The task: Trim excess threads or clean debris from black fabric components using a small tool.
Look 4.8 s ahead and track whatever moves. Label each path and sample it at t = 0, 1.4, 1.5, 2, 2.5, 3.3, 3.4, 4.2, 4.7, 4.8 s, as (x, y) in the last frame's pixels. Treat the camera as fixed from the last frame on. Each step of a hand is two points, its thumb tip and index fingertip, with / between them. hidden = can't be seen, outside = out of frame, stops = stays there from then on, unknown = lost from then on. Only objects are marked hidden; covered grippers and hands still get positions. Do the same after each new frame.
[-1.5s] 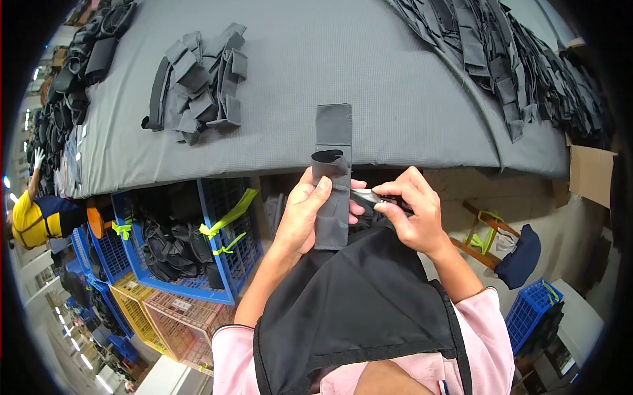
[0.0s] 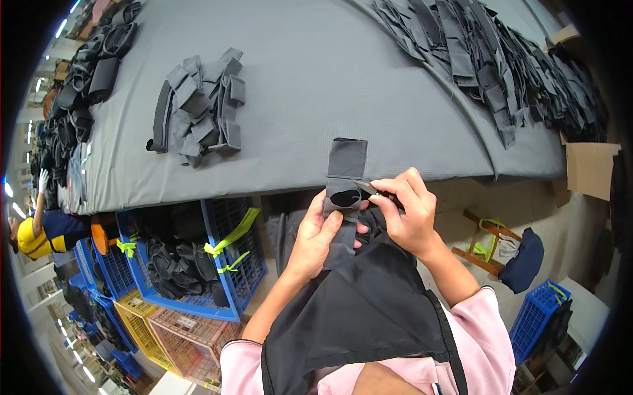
dark gray fabric strap with loops: (344, 197) (303, 175) (296, 178) (285, 170) (290, 170) (258, 188) (259, 185) (288, 181) (324, 168) (329, 171)
thread snips with orange cord: (378, 193) (343, 202) (343, 212) (335, 220) (346, 226) (349, 222) (354, 219) (345, 227) (367, 234) (370, 236)
left hand: (341, 209)/(344, 186) (301, 183)/(309, 170) (296, 184)/(305, 169) (276, 177)/(290, 161) (277, 173)/(294, 165) (240, 182)/(261, 169) (238, 181)/(260, 168) (262, 159)/(293, 154) (304, 152)/(341, 157) (310, 152)/(347, 158)
right hand: (375, 194)/(380, 184) (350, 215)/(348, 197) (336, 218)/(330, 204) (322, 219)/(309, 210) (333, 230)/(323, 222) (326, 228)/(332, 224) (328, 225)/(335, 220) (345, 237)/(347, 216) (365, 245)/(365, 229) (368, 247)/(367, 232)

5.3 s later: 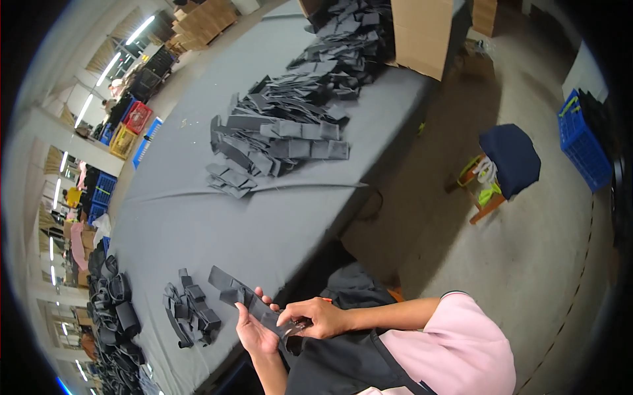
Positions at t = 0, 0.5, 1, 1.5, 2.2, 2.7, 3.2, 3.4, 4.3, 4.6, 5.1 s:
dark gray fabric strap with loops: (249, 300) (265, 282) (272, 325) (271, 353) (274, 331) (270, 336) (268, 347) (267, 345) (261, 337) (262, 333) (264, 330)
thread snips with orange cord: (298, 327) (315, 285) (313, 308) (305, 346) (331, 329) (328, 327) (317, 335) (320, 339) (311, 335) (308, 332) (311, 328)
left hand: (234, 303)/(253, 290) (251, 288)/(262, 276) (260, 330)/(265, 317) (261, 358)/(263, 347) (270, 337)/(272, 323) (268, 343)/(270, 328) (257, 356)/(260, 338) (256, 354)/(259, 336) (252, 344)/(253, 332) (253, 341)/(256, 324) (254, 337)/(257, 321)
right hand: (291, 334)/(282, 323) (305, 300)/(309, 298) (310, 317)/(320, 315) (304, 353)/(312, 351) (328, 331)/(327, 330) (326, 330)/(327, 329) (323, 341)/(310, 334) (325, 342)/(313, 337) (316, 338)/(305, 332) (313, 335)/(303, 329) (314, 331)/(304, 324)

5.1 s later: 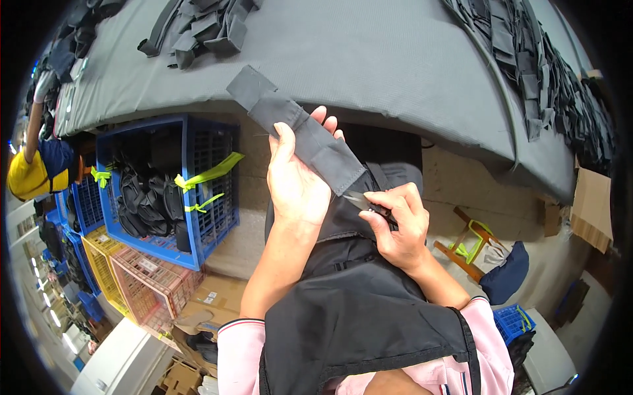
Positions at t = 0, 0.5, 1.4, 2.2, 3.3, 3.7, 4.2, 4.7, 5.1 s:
dark gray fabric strap with loops: (300, 131) (291, 128) (298, 130) (304, 137) (320, 124) (324, 146) (326, 144) stops
thread snips with orange cord: (368, 204) (362, 203) (362, 202) (388, 187) (380, 177) (350, 240) (371, 195) (376, 180) (381, 198)
left hand: (274, 124)/(305, 110) (270, 121)/(282, 109) (275, 125)/(293, 112) (273, 125)/(317, 111) (307, 126)/(324, 113) (301, 127)/(324, 122) (310, 123)/(330, 124) (312, 123)/(327, 123) (315, 125)/(328, 122)
right hand: (363, 209)/(372, 193) (359, 209)/(367, 193) (360, 209)/(365, 193) (376, 192)/(386, 174) (363, 194)/(370, 160) (361, 229)/(354, 221) (371, 204)/(372, 182) (376, 190)/(376, 169) (374, 204)/(378, 184)

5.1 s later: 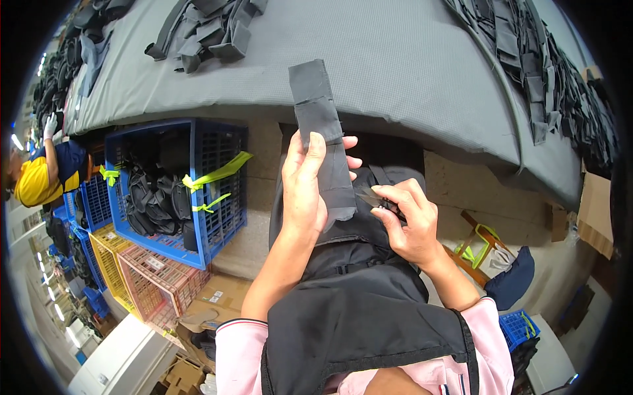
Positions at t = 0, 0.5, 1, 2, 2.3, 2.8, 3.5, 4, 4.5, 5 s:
dark gray fabric strap with loops: (328, 146) (333, 149) (336, 148) (342, 151) (346, 150) (348, 152) (359, 193) (363, 206) (352, 207) (345, 209)
thread snips with orange cord: (381, 202) (377, 201) (365, 197) (366, 204) (358, 207) (363, 206) (402, 139) (372, 140) (369, 150) (384, 207)
left hand: (315, 131)/(328, 127) (319, 132)/(332, 128) (326, 133)/(337, 129) (335, 139)/(344, 133) (336, 142)/(347, 136) (337, 144)/(351, 141) (354, 196)/(339, 181) (379, 221)/(361, 195) (367, 228)/(342, 206) (358, 242)/(344, 197)
right hand: (375, 209)/(378, 189) (376, 206)/(376, 190) (374, 209)/(371, 190) (373, 213)/(375, 198) (370, 217)/(368, 203) (372, 209)/(376, 199) (385, 139)/(386, 150) (359, 148)/(358, 155) (358, 160)/(351, 164) (380, 216)/(386, 202)

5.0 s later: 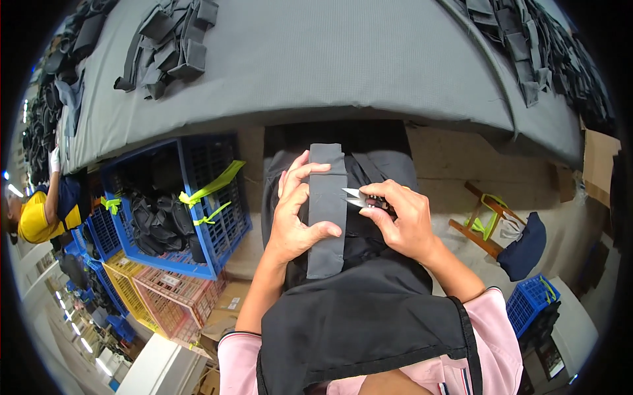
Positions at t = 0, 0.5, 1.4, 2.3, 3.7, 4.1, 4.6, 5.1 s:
dark gray fabric strap with loops: (327, 207) (327, 208) (327, 205) (331, 204) (306, 141) (312, 146) (318, 146) (323, 145)
thread snips with orange cord: (367, 199) (373, 199) (368, 197) (373, 185) (358, 159) (366, 156) (370, 163) (352, 162)
left hand: (344, 240)/(326, 194) (344, 238)/(327, 194) (330, 200)/(320, 204) (319, 192)/(329, 179) (322, 165)/(291, 112) (322, 159)/(322, 159) (331, 165)/(331, 161) (340, 170)/(333, 165)
right hand: (364, 209)/(368, 193) (367, 206)/(371, 193) (365, 207)/(366, 192) (361, 192)/(367, 173) (333, 168)/(354, 170) (353, 164)/(359, 141) (362, 170)/(368, 150) (356, 167)/(354, 151)

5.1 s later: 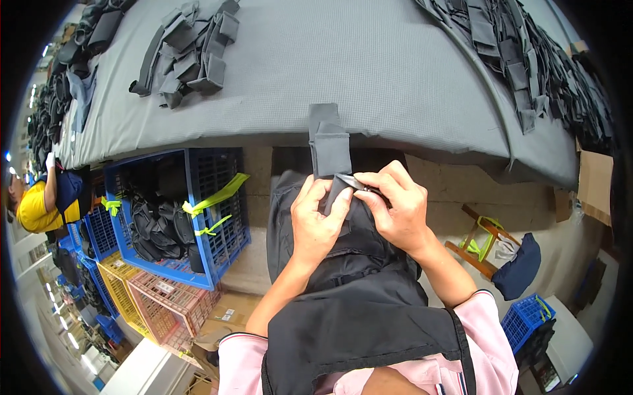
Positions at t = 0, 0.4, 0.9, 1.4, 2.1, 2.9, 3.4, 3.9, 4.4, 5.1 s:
dark gray fabric strap with loops: (333, 168) (335, 175) (335, 174) (345, 187) (344, 180) (344, 182) (348, 181) (351, 183) (354, 183) (358, 186)
thread snips with orange cord: (360, 186) (392, 207) (381, 210) (369, 175) (378, 206) (374, 204) (394, 208) (402, 199) (381, 212) (401, 211)
left hand: (348, 193)/(341, 187) (344, 188)/(345, 184) (341, 183)/(348, 188) (343, 177)/(354, 173) (340, 169)/(341, 169) (344, 168)/(339, 181) (346, 166)/(342, 178) (351, 171)/(353, 173) (355, 171)/(348, 182) (357, 174)/(348, 185)
right hand: (364, 191)/(363, 176) (373, 214)/(379, 186) (365, 210)/(366, 190) (356, 167)/(362, 176) (376, 215)/(382, 197) (381, 214)/(383, 198) (382, 213)/(387, 196) (376, 204)/(388, 184) (380, 218)/(386, 203) (384, 217)/(396, 200)

